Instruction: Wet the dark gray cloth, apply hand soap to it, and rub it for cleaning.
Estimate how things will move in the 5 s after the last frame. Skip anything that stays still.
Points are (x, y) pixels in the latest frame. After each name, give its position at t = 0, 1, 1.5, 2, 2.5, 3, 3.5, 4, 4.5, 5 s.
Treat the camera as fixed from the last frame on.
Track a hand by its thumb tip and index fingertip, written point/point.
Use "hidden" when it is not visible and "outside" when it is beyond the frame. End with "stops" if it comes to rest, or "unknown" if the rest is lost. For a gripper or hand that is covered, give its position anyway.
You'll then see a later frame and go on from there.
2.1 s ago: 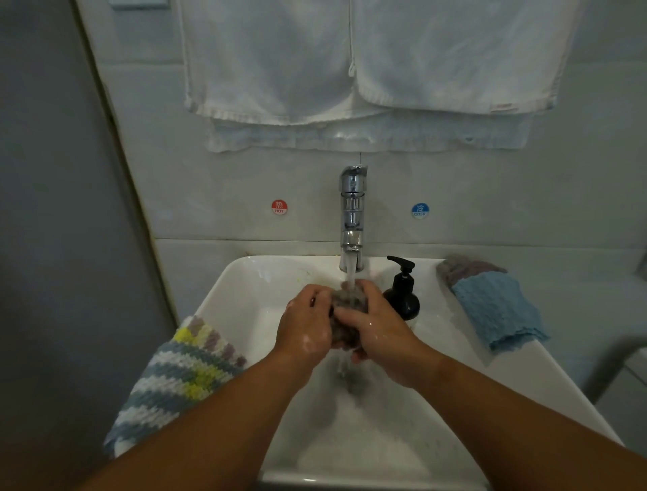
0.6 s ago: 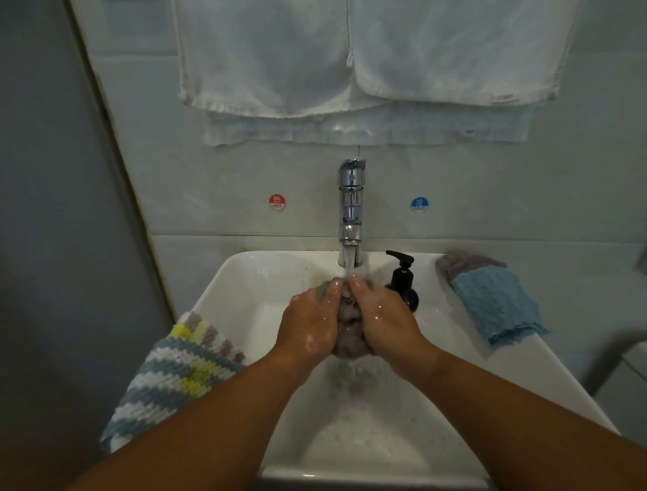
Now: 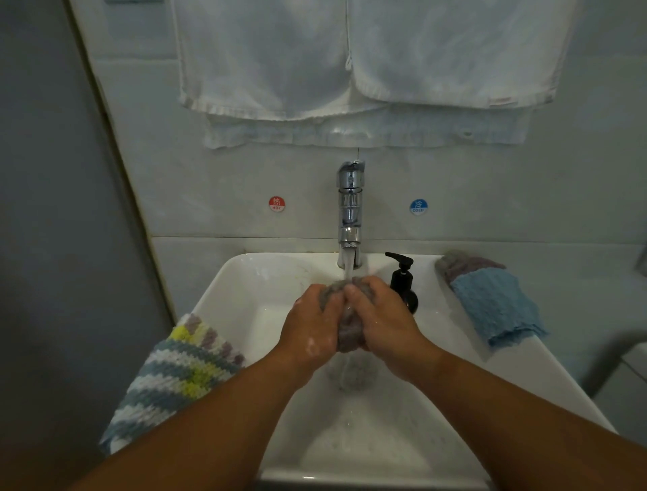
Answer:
dark gray cloth: (349, 316) (347, 306) (348, 313) (347, 313) (351, 307) (350, 316) (350, 310) (348, 322) (350, 313) (345, 299)
left hand: (343, 283)/(345, 287) (335, 287)/(341, 283) (354, 296)/(351, 282) (346, 295)/(346, 293) (351, 312)/(349, 284) (337, 278)/(352, 288) (338, 284)/(350, 279) (335, 275)/(350, 289) (341, 294)/(345, 291) (341, 285)/(341, 263)
right hand: (348, 283)/(342, 282) (341, 299)/(340, 273) (365, 267)/(344, 291) (344, 283)/(330, 293) (358, 288)/(354, 274) (352, 276)/(333, 285) (354, 289)/(347, 274) (346, 277)/(333, 288) (353, 285)/(352, 282) (345, 272)/(341, 271)

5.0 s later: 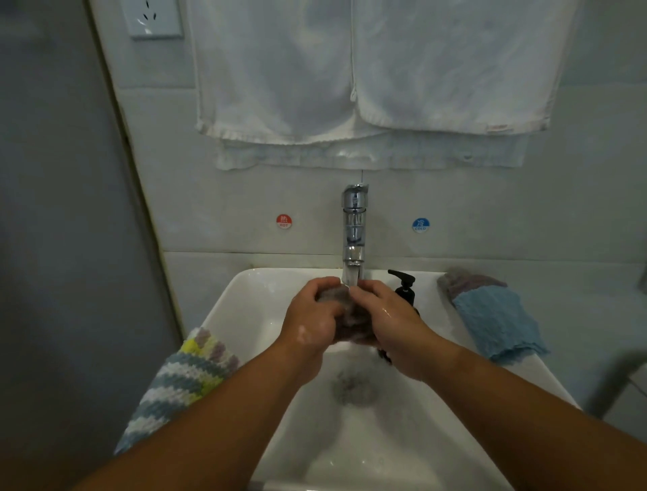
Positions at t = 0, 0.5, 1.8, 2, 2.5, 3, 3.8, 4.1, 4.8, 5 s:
dark gray cloth: (349, 316) (357, 311) (349, 331) (350, 323) (350, 321) (350, 320) (357, 318) (354, 316) (356, 229) (350, 222)
left hand: (345, 302)/(345, 280) (351, 287)/(356, 288) (334, 286)/(348, 318) (346, 302)/(352, 302) (349, 300)/(350, 309) (341, 300)/(346, 300) (355, 298)/(353, 295) (358, 311)/(350, 293) (357, 231)/(349, 205) (351, 218)/(345, 193)
right hand: (349, 289)/(345, 288) (356, 279)/(350, 282) (344, 296)/(343, 312) (357, 287)/(350, 295) (342, 306)/(342, 304) (347, 299)/(346, 293) (350, 301)/(347, 291) (346, 315)/(347, 291) (358, 226)/(359, 185) (354, 210)/(352, 174)

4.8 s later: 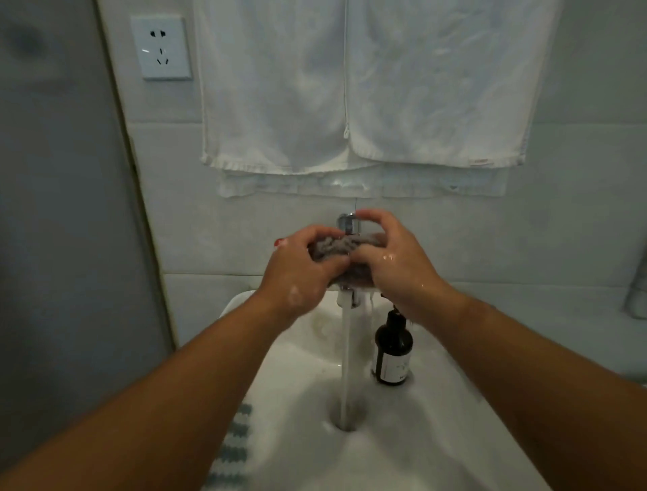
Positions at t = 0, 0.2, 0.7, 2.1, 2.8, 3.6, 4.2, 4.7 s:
dark gray cloth: (349, 255) (343, 249) (343, 303) (344, 359) (347, 358) hidden hidden hidden
left hand: (349, 258)/(342, 233) (344, 245)/(338, 222) (343, 288)/(335, 277) (327, 318)/(341, 331) (334, 320)/(348, 339) (332, 318)/(346, 352) (330, 322)/(345, 359) (335, 322)/(355, 355)
right hand: (351, 252)/(351, 215) (347, 238)/(345, 204) (343, 294)/(345, 263) (343, 323)/(331, 326) (350, 320)/(340, 339) (341, 359)/(340, 352) (349, 362)/(347, 349) (342, 345)/(341, 347)

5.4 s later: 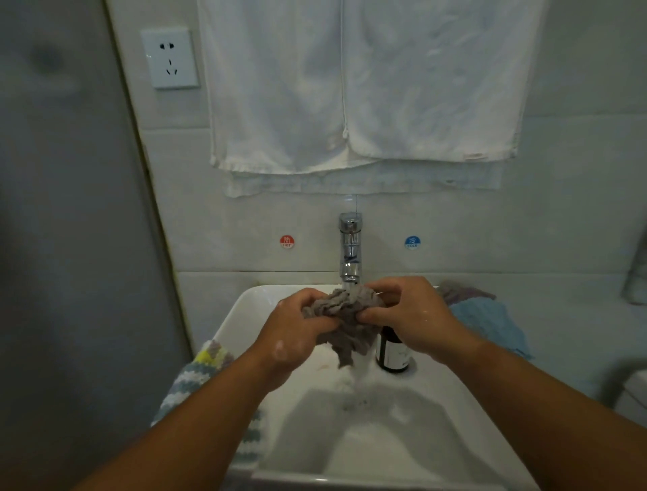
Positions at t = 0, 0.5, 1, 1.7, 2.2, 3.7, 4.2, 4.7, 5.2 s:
left hand: (332, 318)/(334, 306) (327, 291)/(328, 283) (313, 280)/(322, 285) (287, 310)/(290, 282) (262, 271)/(275, 284) (267, 301)/(274, 296) (259, 285)/(268, 306) (268, 281)/(275, 295) (254, 276)/(263, 294)
right hand: (356, 316)/(357, 289) (343, 309)/(357, 301) (344, 335)/(347, 289) (401, 293)/(397, 288) (399, 265)/(400, 287) (408, 315)/(400, 307) (406, 306)/(405, 305) (423, 270)/(419, 281) (418, 271)/(419, 286)

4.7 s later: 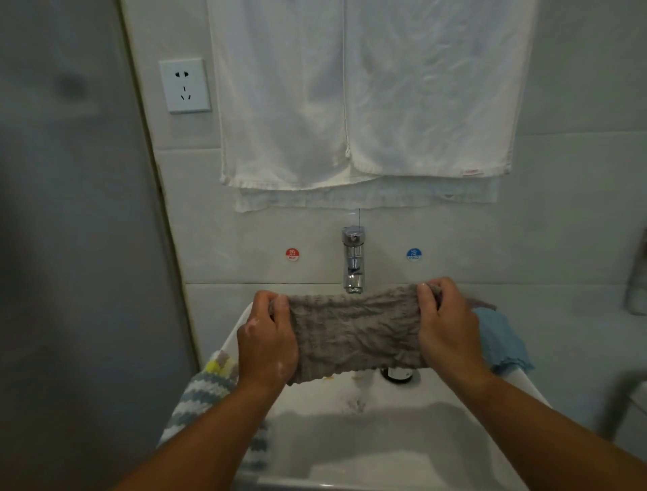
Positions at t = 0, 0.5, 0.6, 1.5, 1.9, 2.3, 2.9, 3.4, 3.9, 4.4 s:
dark gray cloth: (356, 332) (349, 331) (351, 331) (353, 366) (349, 363) (357, 346) (362, 347) (497, 378) (499, 354) (489, 355)
left hand: (275, 293)/(282, 306) (262, 288)/(270, 306) (263, 291)/(274, 307) (340, 325)/(344, 321) (330, 334)/(357, 317) (341, 329)/(330, 315) (329, 307)/(333, 318) (440, 323)/(452, 347) (454, 310)/(451, 327) (459, 337)/(443, 344)
right hand: (423, 281)/(419, 293) (418, 283)/(420, 297) (417, 284)/(419, 299) (351, 321)/(344, 321) (337, 339)/(345, 317) (371, 304)/(360, 303) (387, 305)/(381, 305) (511, 328)/(510, 337) (512, 318)/(507, 336) (528, 329)/(541, 330)

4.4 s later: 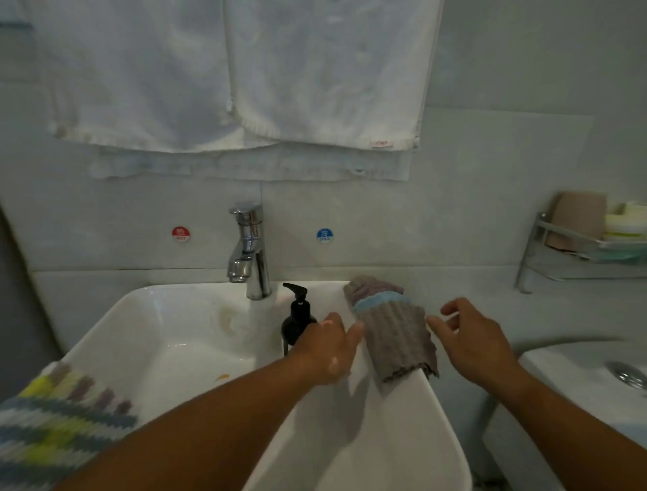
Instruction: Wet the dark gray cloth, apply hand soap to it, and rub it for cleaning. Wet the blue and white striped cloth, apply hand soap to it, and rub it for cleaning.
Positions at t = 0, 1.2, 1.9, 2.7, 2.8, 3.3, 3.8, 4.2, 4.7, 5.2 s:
blue and white striped cloth: (53, 440) (106, 436) (166, 396) (245, 435) (250, 438) (252, 437) (255, 438) (258, 436) (263, 434) (263, 432)
left hand: (360, 325)/(346, 333) outside/(4, 407) (63, 371)/(70, 370) (197, 407)/(205, 388) (203, 411)/(210, 386) (208, 438)/(217, 400) (210, 439)/(219, 398) (216, 436)/(227, 391) (223, 433)/(233, 387) (225, 428)/(233, 383)
right hand: (427, 313)/(440, 314) (74, 427)/(83, 417) (176, 372)/(181, 373) (284, 388)/(281, 381) (273, 376)/(275, 373) (218, 224)/(232, 195) (226, 200)/(229, 196) (227, 193)/(229, 192) stops

